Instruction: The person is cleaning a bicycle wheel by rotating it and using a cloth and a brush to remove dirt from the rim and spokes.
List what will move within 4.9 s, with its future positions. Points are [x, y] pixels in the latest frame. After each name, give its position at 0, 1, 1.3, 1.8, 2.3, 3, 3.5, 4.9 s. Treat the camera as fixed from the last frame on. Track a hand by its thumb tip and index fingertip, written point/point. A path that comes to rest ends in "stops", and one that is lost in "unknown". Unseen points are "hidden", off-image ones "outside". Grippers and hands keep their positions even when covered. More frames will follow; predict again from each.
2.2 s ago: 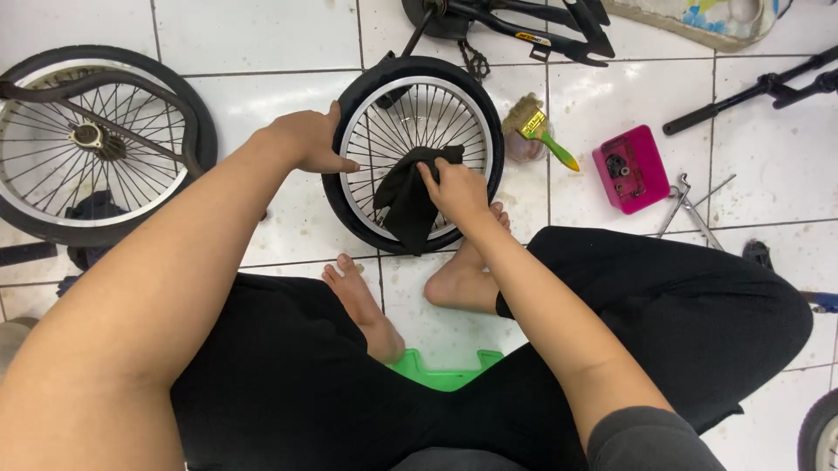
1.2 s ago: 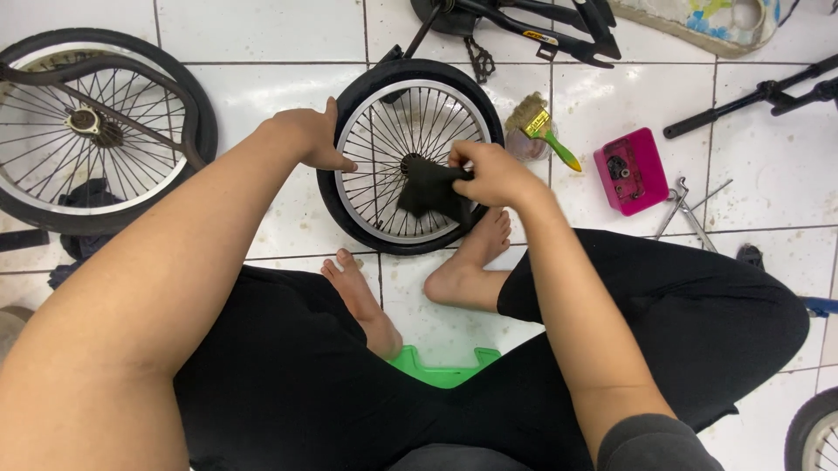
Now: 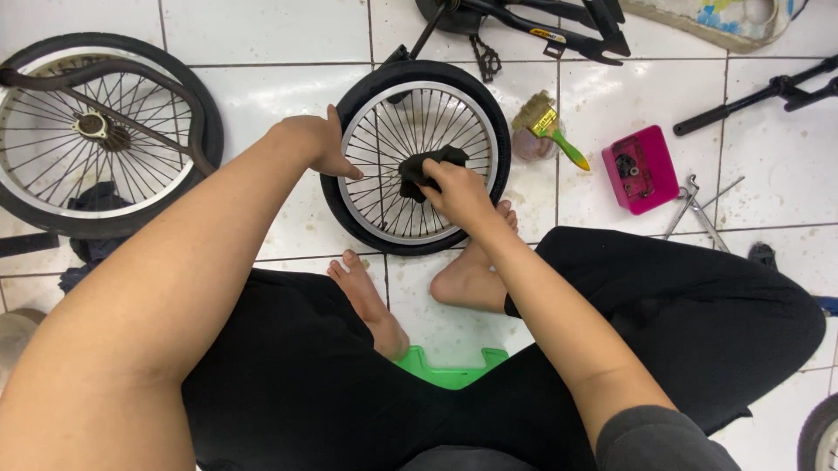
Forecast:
small bicycle wheel with black tire: [415, 160] [415, 158] [417, 162] [415, 165] [412, 166] [409, 172] [432, 192] [426, 178]
black cleaning cloth: [424, 171] [418, 200] [419, 199] [513, 112] [479, 161] [443, 189] [476, 190] [395, 194]
left hand: [361, 178]/[327, 111] [360, 179]/[327, 109] [354, 177]/[322, 111] [358, 165]/[329, 99] [342, 141]/[322, 115] [341, 120]/[321, 124] [399, 136]/[379, 117] [399, 84]/[383, 100]
right hand: [421, 182]/[426, 180] [413, 178]/[436, 179] [416, 184]/[429, 181] [549, 90]/[544, 95] [470, 135]/[480, 129] [444, 176]/[441, 166] [471, 168]/[469, 166] [386, 213]/[378, 184]

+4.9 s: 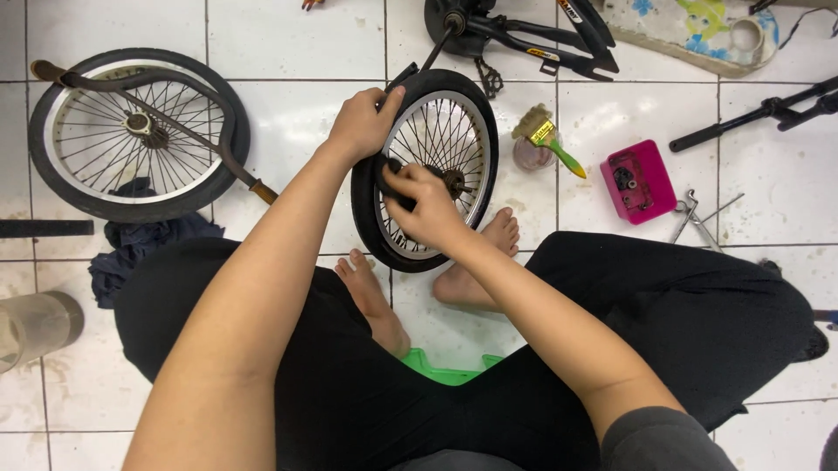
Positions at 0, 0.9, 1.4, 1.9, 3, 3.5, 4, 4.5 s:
small bicycle wheel with black tire: [426, 173] [421, 179] [436, 177] [430, 173] [416, 161] [411, 161] [414, 163] [406, 165]
black cleaning cloth: [395, 183] [429, 163] [459, 125] [483, 144] [427, 261] [459, 202] [407, 254] [467, 194]
left hand: [403, 85]/[390, 103] [401, 114]/[377, 128] [429, 122]/[407, 122] [425, 118]/[402, 113] [406, 105]/[373, 109] [401, 102]/[369, 106] [405, 100]/[373, 101] [390, 99]/[359, 106]
right hand: [387, 200]/[380, 173] [433, 152]/[426, 116] [465, 140]/[448, 110] [492, 163]/[493, 130] [424, 237]/[434, 243] [456, 216]/[464, 211] [406, 260]/[408, 265] [473, 210]/[469, 197]

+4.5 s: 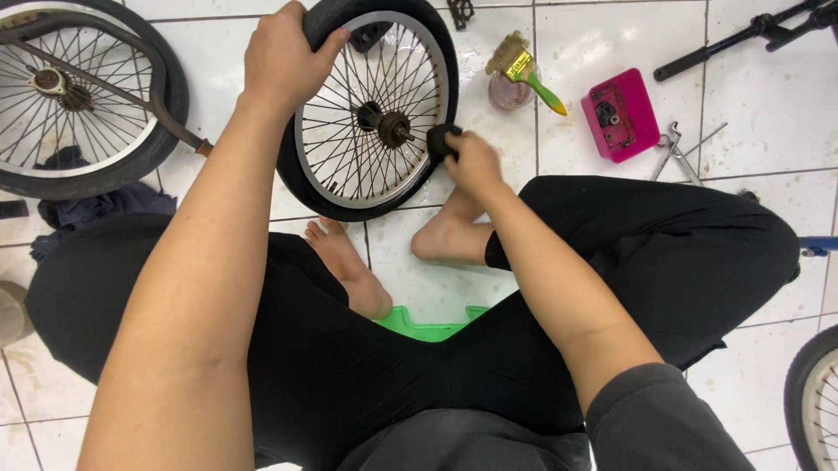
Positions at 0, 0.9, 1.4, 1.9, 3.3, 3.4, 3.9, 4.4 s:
small bicycle wheel with black tire: [369, 111] [362, 121] [361, 122] [363, 124] [397, 121] [399, 122] [397, 119] [384, 119]
black cleaning cloth: [441, 141] [399, 215] [446, 136] [385, 220] [395, 73] [409, 74] [411, 75] [454, 101]
left hand: [342, 31]/[307, 41] [321, 42]/[289, 54] [319, 39]/[287, 55] [322, 38]/[290, 51] outside/[382, 60] [398, 3]/[378, 64] [420, 57]/[379, 55] [376, 66]/[364, 51]
right hand: [449, 159]/[444, 144] [406, 228]/[413, 227] [451, 156]/[447, 137] [381, 227]/[400, 227] [389, 96]/[390, 73] [411, 73]/[411, 45] [415, 87]/[411, 64] [458, 107]/[460, 79]

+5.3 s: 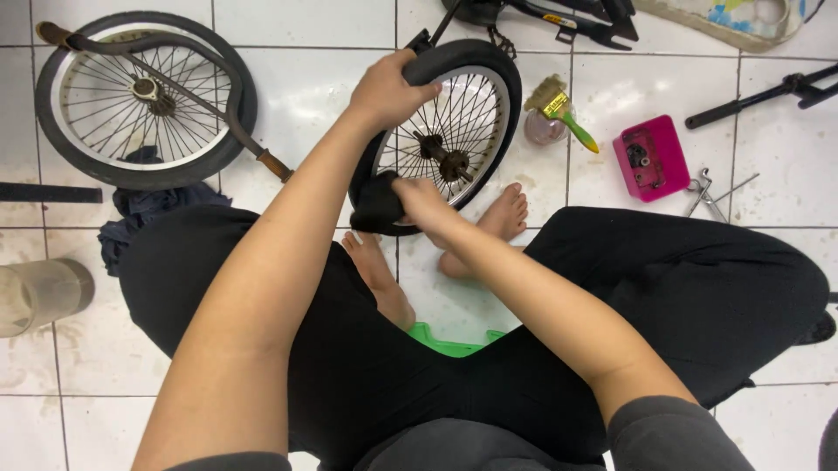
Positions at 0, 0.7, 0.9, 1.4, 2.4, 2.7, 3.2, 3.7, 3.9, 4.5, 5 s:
small bicycle wheel with black tire: [436, 139] [427, 156] [439, 159] [445, 164] [421, 150] [432, 150] [409, 148] [416, 142] [420, 142] [429, 144] [419, 144]
black cleaning cloth: [377, 203] [495, 93] [473, 129] [442, 141] [513, 82] [469, 91] [382, 202] [475, 192] [491, 105] [474, 103] [471, 182]
left hand: [439, 87]/[425, 79] [412, 77]/[406, 17] [405, 78]/[411, 64] [388, 79]/[394, 95] [412, 32]/[395, 83] [444, 46]/[449, 62] [403, 57]/[387, 62] [415, 60]/[400, 58] [424, 58]/[409, 56] [441, 61]/[426, 61] [419, 57]/[404, 55]
right hand: [394, 183]/[396, 198] [526, 90]/[543, 103] [495, 114]/[488, 132] [436, 200]/[440, 148] [507, 79]/[543, 54] [453, 99]/[480, 60] [380, 220]/[369, 189] [463, 184]/[462, 180] [492, 114]/[490, 85] [486, 123]/[479, 83] [482, 197]/[487, 168]

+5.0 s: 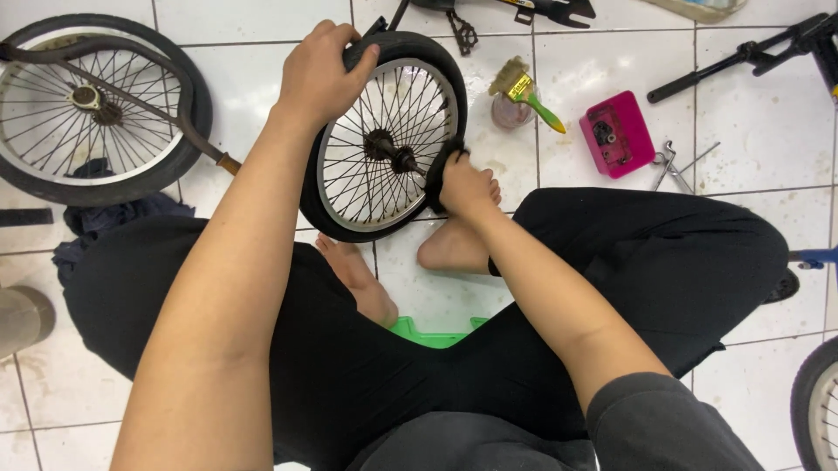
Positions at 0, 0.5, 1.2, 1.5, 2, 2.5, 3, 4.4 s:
black cleaning cloth: [443, 173] [384, 265] [435, 172] [448, 149] [444, 144] [447, 149] [478, 214] [471, 220]
left hand: [373, 48]/[359, 47] [379, 55]/[363, 41] [407, 99]/[404, 84] [463, 128]/[413, 122] [444, 107]/[439, 99] [442, 110]/[439, 86] [338, 151]/[312, 108] [323, 126]/[302, 95]
right hand: [454, 187]/[457, 157] [383, 251]/[376, 255] [461, 159]/[439, 147] [458, 127]/[451, 129] [454, 125]/[453, 131] [459, 118]/[455, 128] [450, 180]/[454, 166] [450, 214]/[456, 202]

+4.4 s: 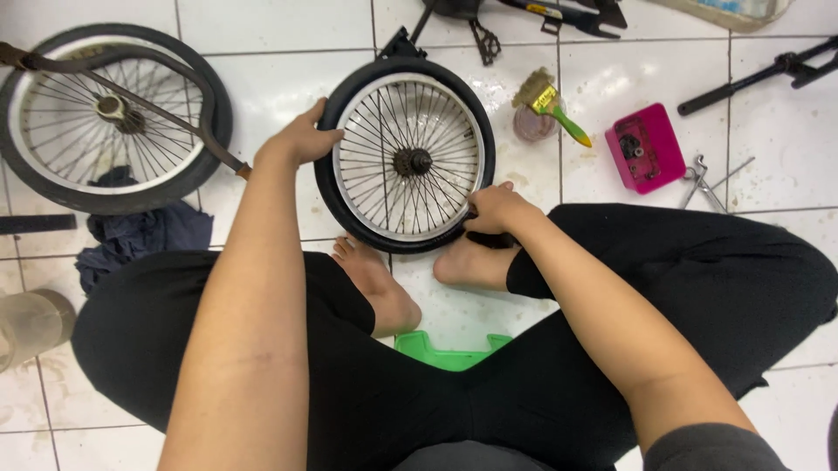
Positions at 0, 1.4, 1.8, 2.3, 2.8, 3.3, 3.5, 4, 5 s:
black cleaning cloth: [487, 233] [435, 207] [453, 227] [457, 219] [457, 219] [457, 219] [467, 231] [434, 282] [535, 206]
paintbrush with green and yellow handle: [553, 109] [553, 109] [553, 109] [557, 105] [554, 105] [551, 105] [551, 104] [552, 101] [577, 61]
left hand: [339, 135]/[319, 103] [340, 80]/[333, 100] [354, 93]/[330, 98] [358, 97]/[341, 118] [362, 95]/[345, 112] [476, 131]/[468, 112] [486, 208]/[505, 187] [454, 264]/[448, 257] [519, 222]/[518, 188]
right hand: [467, 226]/[473, 213] [415, 244]/[405, 236] [464, 243]/[455, 226] [580, 128]/[581, 114] [573, 145]/[578, 122] [572, 145]/[573, 125] [576, 142]/[577, 125] [579, 136]/[579, 123] [593, 118]/[585, 111]

